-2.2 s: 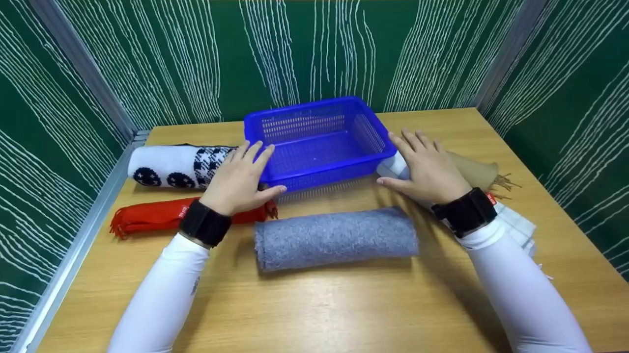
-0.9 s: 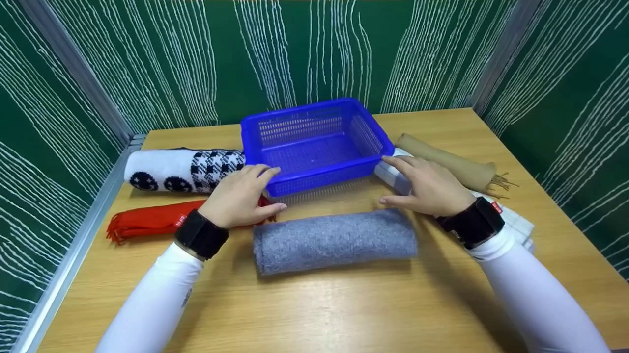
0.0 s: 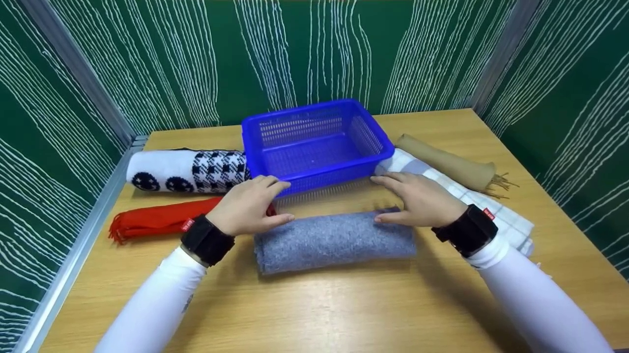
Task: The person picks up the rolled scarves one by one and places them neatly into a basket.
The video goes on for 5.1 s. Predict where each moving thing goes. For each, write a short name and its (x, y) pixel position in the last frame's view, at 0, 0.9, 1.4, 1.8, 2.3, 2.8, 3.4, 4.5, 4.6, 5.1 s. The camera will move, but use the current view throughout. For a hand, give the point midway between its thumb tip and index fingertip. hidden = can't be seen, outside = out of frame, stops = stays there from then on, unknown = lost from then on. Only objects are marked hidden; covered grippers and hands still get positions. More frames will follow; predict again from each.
gray rolled scarf: (335, 241) (335, 241) (335, 241) (336, 241) (336, 244) (336, 245) (337, 246) (337, 238) (337, 236) (338, 228)
left hand: (304, 200) (315, 223) (315, 233) (316, 236) (315, 241) (314, 242) (314, 246) (314, 237) (314, 234) (314, 226)
right hand: (386, 197) (377, 214) (375, 224) (376, 229) (376, 234) (378, 238) (379, 239) (382, 231) (382, 229) (383, 221)

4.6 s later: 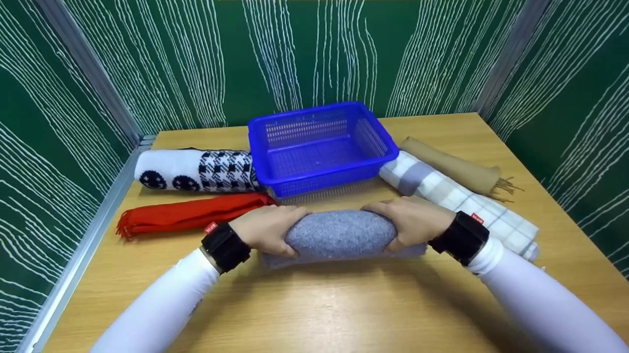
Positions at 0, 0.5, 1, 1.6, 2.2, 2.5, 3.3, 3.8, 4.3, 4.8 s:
gray rolled scarf: (341, 236) (342, 228) (342, 217) (340, 204) (336, 192) (336, 186) (337, 172) (335, 165) (335, 157) (333, 151)
left hand: (318, 235) (318, 226) (318, 217) (314, 206) (310, 192) (310, 187) (310, 173) (309, 167) (309, 158) (307, 152)
right hand: (386, 230) (387, 222) (385, 211) (383, 200) (378, 188) (378, 181) (379, 169) (380, 162) (380, 154) (380, 146)

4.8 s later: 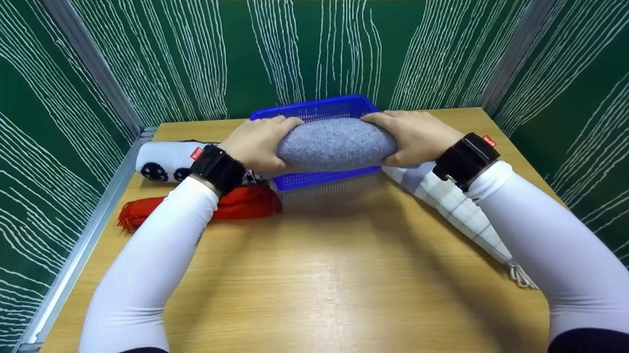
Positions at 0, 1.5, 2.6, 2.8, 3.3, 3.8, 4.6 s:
right hand: (384, 141) (380, 126) (373, 133) (372, 132) (370, 133) stops

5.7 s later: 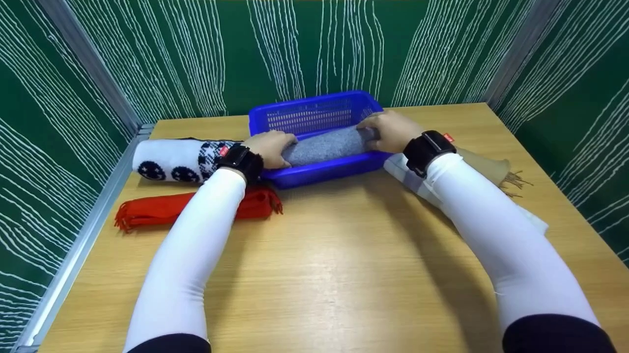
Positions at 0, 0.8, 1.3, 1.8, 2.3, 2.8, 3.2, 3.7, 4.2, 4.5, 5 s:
left hand: (307, 154) (304, 155) (305, 155) (305, 155) (305, 155) (307, 155) (322, 147) (338, 147) (355, 151) (361, 156) (369, 162)
right hand: (375, 136) (373, 141) (373, 141) (372, 142) (373, 144) (377, 147) (384, 143) (389, 142) (396, 143) (403, 147) (414, 151)

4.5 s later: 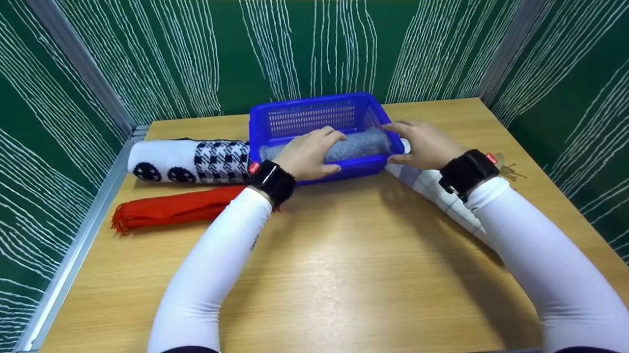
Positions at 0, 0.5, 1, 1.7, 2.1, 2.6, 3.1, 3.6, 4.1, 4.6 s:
left hand: (356, 153) (364, 158) (371, 162) (379, 166) (380, 167) (383, 168) (389, 170) (395, 173) (401, 174) (408, 180)
right hand: (398, 143) (408, 147) (419, 151) (440, 161) (450, 170) (460, 180) (466, 185) (469, 196) (474, 198) (475, 200)

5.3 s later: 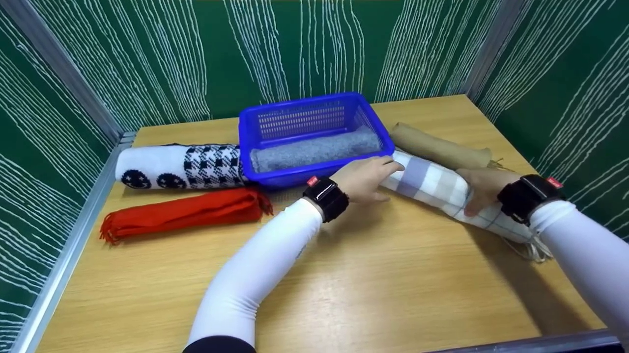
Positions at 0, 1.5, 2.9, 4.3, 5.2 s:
white plaid rolled scarf: (456, 195) (450, 198) (448, 198) (447, 195) (446, 184)

